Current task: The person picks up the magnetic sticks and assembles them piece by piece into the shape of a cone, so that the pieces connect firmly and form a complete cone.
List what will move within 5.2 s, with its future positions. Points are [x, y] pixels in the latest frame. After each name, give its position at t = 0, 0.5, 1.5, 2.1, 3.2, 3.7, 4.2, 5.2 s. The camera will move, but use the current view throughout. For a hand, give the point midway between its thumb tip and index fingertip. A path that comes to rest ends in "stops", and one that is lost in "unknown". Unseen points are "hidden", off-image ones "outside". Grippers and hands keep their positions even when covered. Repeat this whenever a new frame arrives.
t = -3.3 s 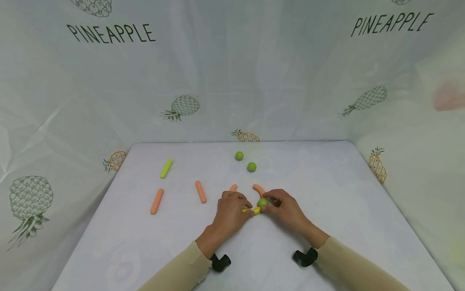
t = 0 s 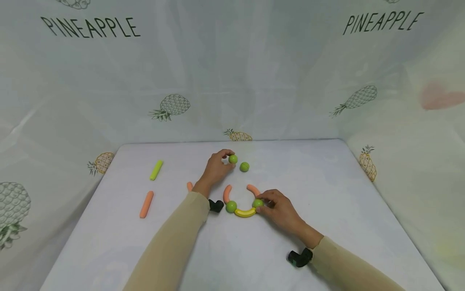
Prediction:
green magnetic ball: [233, 159] [235, 167] [236, 181] [236, 185] [244, 189] stops
left hand: [235, 160] [238, 169] [239, 184] [239, 186] [247, 191] [248, 190] [248, 189] [231, 185]

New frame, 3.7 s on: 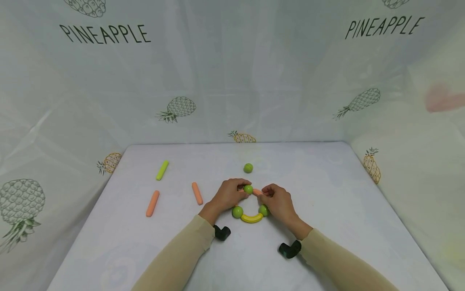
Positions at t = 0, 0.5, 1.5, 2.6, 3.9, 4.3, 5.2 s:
green magnetic ball: [248, 190] [248, 189] [246, 188] [239, 190] stops
straight pink magnetic stick: [197, 193] [197, 193] [197, 193] [197, 193] [193, 191] [193, 190] [191, 184]
left hand: [252, 191] [252, 189] [235, 185] [191, 188] [190, 190] [191, 192] [190, 186]
right hand: [263, 197] [264, 196] [262, 209] [268, 196] stops

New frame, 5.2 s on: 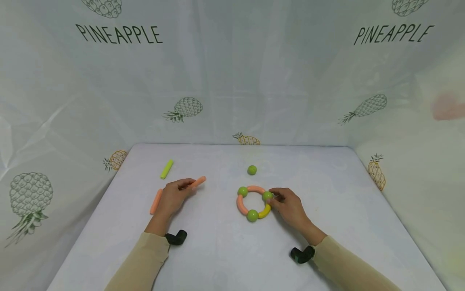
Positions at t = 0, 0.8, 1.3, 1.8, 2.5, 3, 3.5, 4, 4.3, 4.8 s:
straight pink magnetic stick: [197, 184] [199, 178] [216, 178] [238, 180] [244, 181] [244, 180] [246, 180] stops
left hand: [194, 186] [199, 182] [216, 182] [238, 183] [244, 185] [243, 184] [220, 182] [176, 186] [161, 193] [154, 204]

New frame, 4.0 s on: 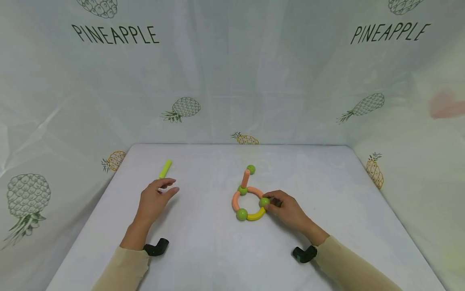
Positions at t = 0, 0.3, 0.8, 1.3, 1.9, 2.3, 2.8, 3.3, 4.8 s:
straight pink magnetic stick: [155, 201] [155, 201] [156, 200] [160, 199] [158, 200] [159, 193] [169, 189] [194, 188] [237, 196]
left hand: [174, 186] [159, 193] [153, 204] [155, 201] [154, 203] [156, 197] [167, 191] [194, 191] [239, 203]

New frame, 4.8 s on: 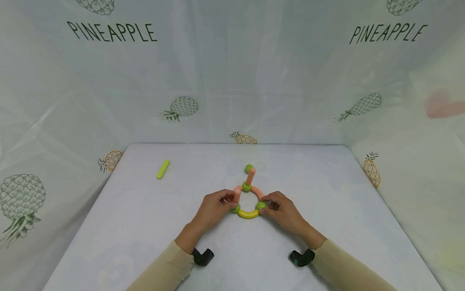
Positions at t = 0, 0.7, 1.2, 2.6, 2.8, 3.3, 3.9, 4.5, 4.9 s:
green magnetic ball: [246, 188] [250, 190] [250, 191] [257, 193] [257, 193] [258, 193] [259, 197] stops
straight pink magnetic stick: [250, 176] [255, 180] [255, 180] [263, 184] [263, 184] [263, 185] [265, 189] stops
straight pink magnetic stick: [237, 196] [234, 196] [234, 196] [237, 188] [237, 187] [237, 185] stops
left hand: [238, 203] [236, 203] [236, 203] [215, 194] [198, 184] [159, 169] [159, 169] [158, 173] [162, 173]
right hand: [261, 210] [258, 215] [260, 193] [259, 195] [259, 195] [261, 196] [263, 199] stops

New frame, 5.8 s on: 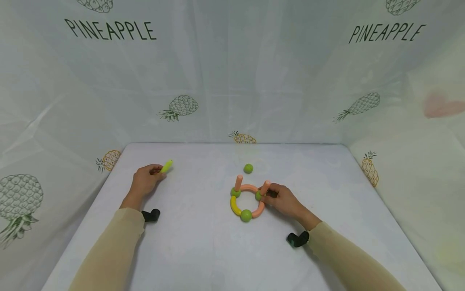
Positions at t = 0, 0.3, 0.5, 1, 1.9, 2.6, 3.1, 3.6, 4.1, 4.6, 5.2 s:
green magnetic ball: [259, 196] [259, 196] [258, 196] [259, 196] [259, 196] [259, 196] [258, 199] [256, 202] [252, 204] stops
straight pink magnetic stick: [264, 188] [264, 188] [264, 189] [263, 190] [263, 190] [262, 190] [261, 193] [259, 194] [256, 196] stops
straight lime-green magnetic stick: [166, 167] [169, 168] [175, 169] [195, 177] [241, 203] [245, 206] [239, 204] [233, 201] [227, 199] stops
left hand: [161, 172] [166, 172] [172, 173] [195, 181] [243, 210] [247, 216] [241, 214] [236, 211] [230, 208] stops
right hand: [261, 198] [261, 198] [262, 199] [262, 198] [262, 199] [262, 198] [261, 201] [259, 204] [255, 207] stops

